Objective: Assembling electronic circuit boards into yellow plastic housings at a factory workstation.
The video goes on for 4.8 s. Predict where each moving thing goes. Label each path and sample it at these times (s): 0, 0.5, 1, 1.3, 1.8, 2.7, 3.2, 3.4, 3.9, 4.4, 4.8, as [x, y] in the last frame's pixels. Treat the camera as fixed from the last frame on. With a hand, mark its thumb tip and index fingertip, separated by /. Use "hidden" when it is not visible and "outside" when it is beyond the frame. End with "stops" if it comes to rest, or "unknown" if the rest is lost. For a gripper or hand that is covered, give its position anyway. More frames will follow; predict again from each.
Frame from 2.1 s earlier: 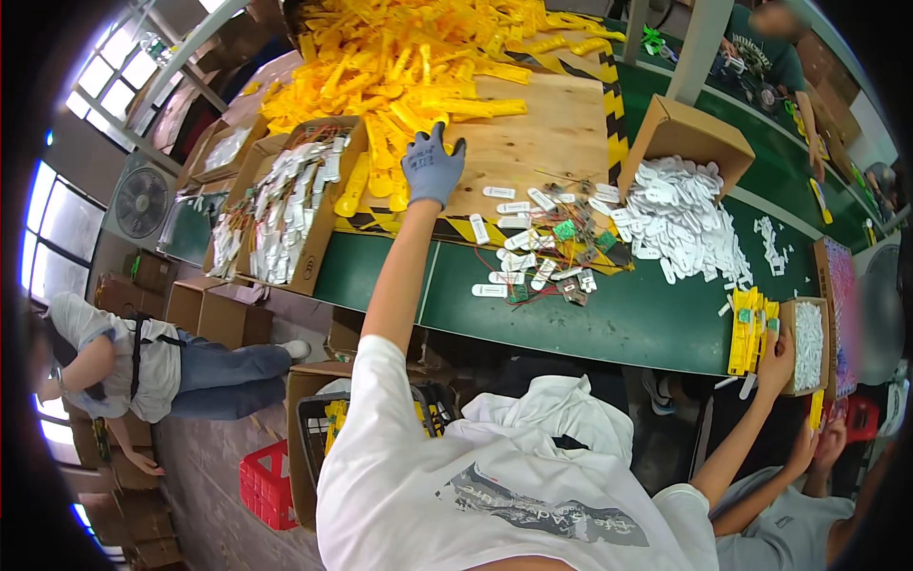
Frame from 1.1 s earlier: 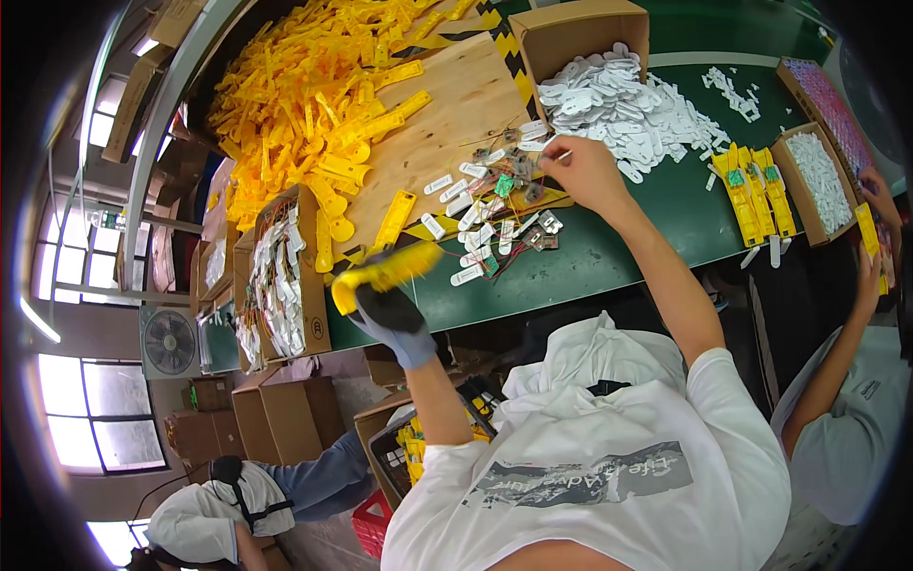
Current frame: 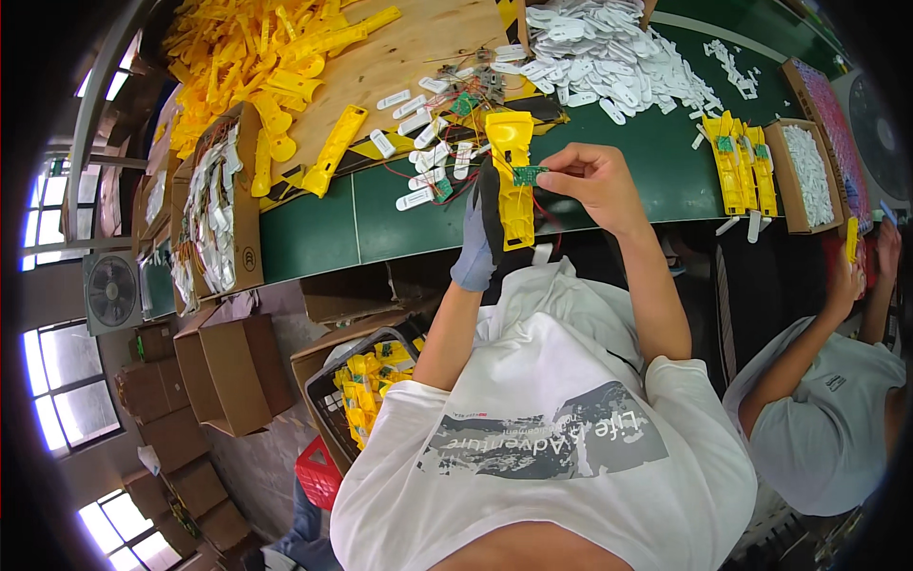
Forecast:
yellow plastic housing: [514, 180] [525, 181] [534, 179] [521, 187] [530, 184] [530, 184] [530, 185] [529, 187] [537, 189] stops
white oblong plastic piece: hidden hidden hidden hidden [612, 122] [549, 153] [550, 172] [549, 174] [552, 174] [565, 168] [574, 177]
left hand: [490, 171]/[509, 162] [505, 170]/[521, 159] [514, 171]/[531, 170] [503, 177]/[514, 170] [514, 170]/[526, 166] [511, 172]/[528, 171] [514, 175]/[515, 163] [515, 168]/[492, 139] [529, 178]/[521, 153] [521, 176]/[495, 142] [528, 173]/[512, 145]
right hand: [544, 182]/[545, 172] [547, 175]/[550, 166] [550, 168]/[552, 160] [560, 157]/[565, 140] [616, 128]/[627, 122] [543, 163]/[546, 142] [551, 175]/[550, 167] [548, 177]/[548, 172] [552, 178]/[557, 179] [569, 174]/[571, 169] [561, 185]/[558, 187]

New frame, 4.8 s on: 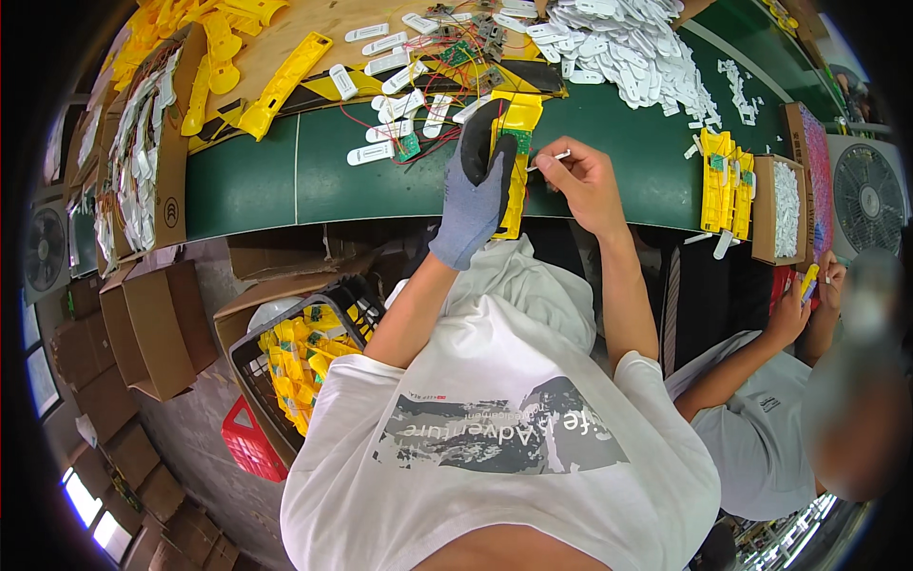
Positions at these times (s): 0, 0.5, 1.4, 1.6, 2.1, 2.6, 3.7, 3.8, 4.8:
yellow plastic housing: [514, 166] [516, 165] [514, 166] [507, 162] [304, 385] hidden hidden hidden hidden
yellow plastic housing: [285, 84] [285, 84] [285, 84] [285, 84] [285, 84] [286, 81] [450, 324] [457, 323] [469, 174]
white oblong plastic piece: [556, 157] [536, 142] [530, 148] [526, 159] hidden hidden hidden hidden hidden
green circuit board with wires: hidden hidden hidden hidden [488, 138] [482, 130] [617, 77] [618, 81] [526, 178]
left hand: [509, 144]/[495, 108] [520, 148]/[511, 130] [512, 156]/[508, 139] [510, 169]/[503, 146] [316, 402]/[289, 392] [285, 125]/[252, 91] [452, 310]/[453, 256] [476, 329]/[468, 272] [503, 188]/[488, 134]
right hand: [541, 163]/[536, 164] [530, 163]/[531, 129] [530, 163]/[530, 137] [529, 178]/[526, 148] [524, 102]/[530, 83] [496, 127]/[501, 112] [627, 83]/[615, 59] [626, 90]/[618, 62] [544, 199]/[543, 178]

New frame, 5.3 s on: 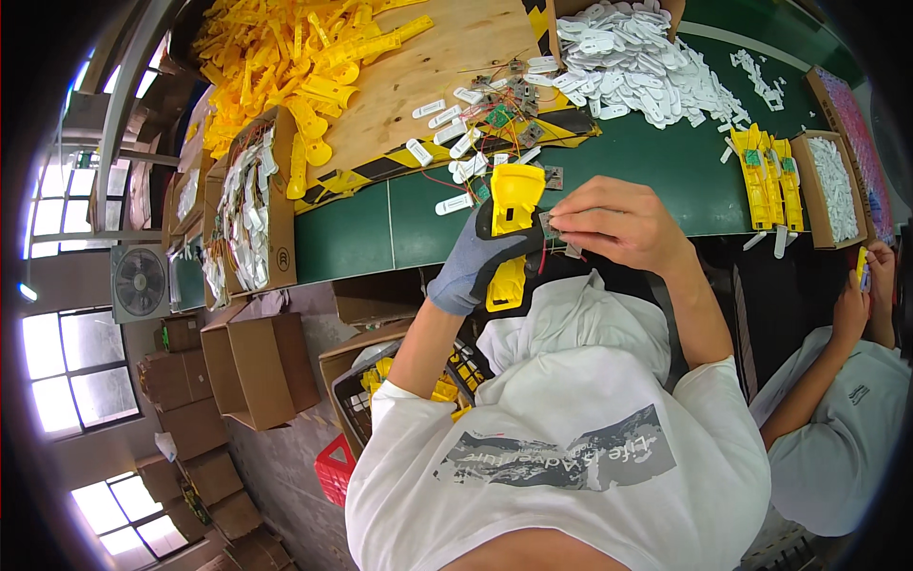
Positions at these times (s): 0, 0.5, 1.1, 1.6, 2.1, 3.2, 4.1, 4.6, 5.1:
yellow plastic housing: [511, 236] [474, 228] [566, 214] [572, 215] [565, 205] [562, 215] [566, 214] [575, 204] [571, 205]
green circuit board with wires: [549, 224] [576, 191] [567, 192] [578, 194] [562, 188] [562, 204] [565, 200] [574, 185] [568, 188]
left hand: [539, 235]/[531, 207] [468, 211]/[489, 190] [543, 181]/[564, 179] [549, 183]/[571, 185] [548, 190]/[561, 176] [550, 208]/[556, 189] [551, 206]/[559, 195] [557, 193]/[564, 177] [561, 192]/[565, 190]
right hand: [573, 237]/[564, 224] [586, 188]/[573, 182] [581, 188]/[580, 179] [589, 188]/[588, 179] [611, 175]/[608, 186] [576, 216]/[574, 200] [585, 203]/[589, 208] [590, 184]/[594, 190] [584, 186]/[589, 196]

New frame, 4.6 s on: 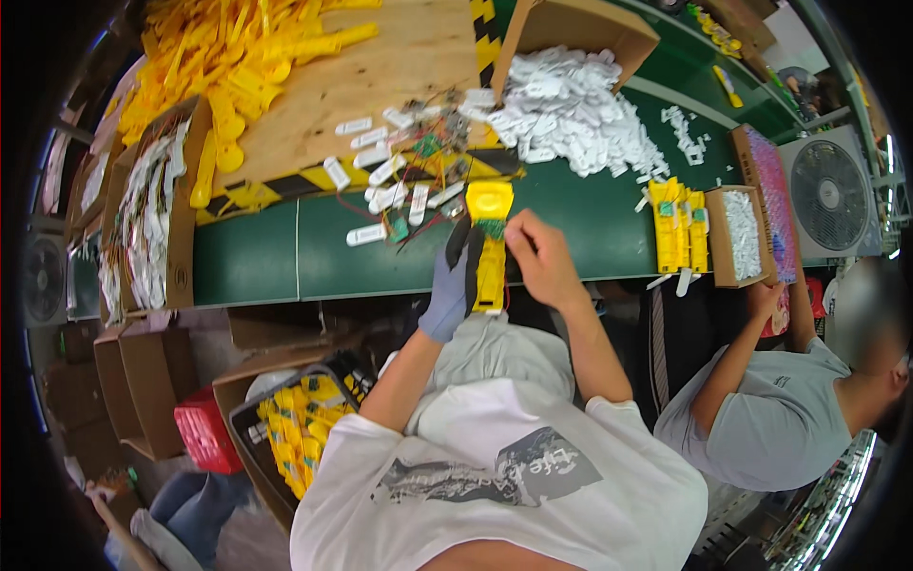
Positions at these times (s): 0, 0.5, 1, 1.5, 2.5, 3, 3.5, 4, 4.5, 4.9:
yellow plastic housing: [489, 246] [486, 247] [488, 254] [477, 254] [495, 257] [493, 252] [493, 253] [476, 263] [452, 265] [351, 348]
green circuit board with wires: [492, 228] [486, 230] [487, 233] [492, 235] [500, 238] [499, 238] [499, 241] [441, 278] [382, 316] [339, 345]
white oblong plastic piece: hidden hidden [543, 158] [541, 172] [514, 235] [506, 235] [507, 239] [478, 246] [463, 255] hidden
left hand: [473, 234]/[479, 218] [478, 233]/[480, 231] [476, 231]/[470, 204] [473, 227]/[464, 218] [490, 239]/[489, 227] [491, 243]/[489, 232] [492, 249]/[489, 235] [464, 235]/[457, 218] [433, 242]/[424, 215] [347, 342]/[328, 328]
right hand: [510, 230]/[512, 235] [502, 230]/[504, 239] [546, 168]/[549, 158] [536, 177]/[543, 169] [507, 249]/[513, 240] [506, 256]/[503, 226] [508, 255]/[504, 230] [486, 281]/[490, 231] [487, 272]/[485, 247] [423, 345]/[412, 305]

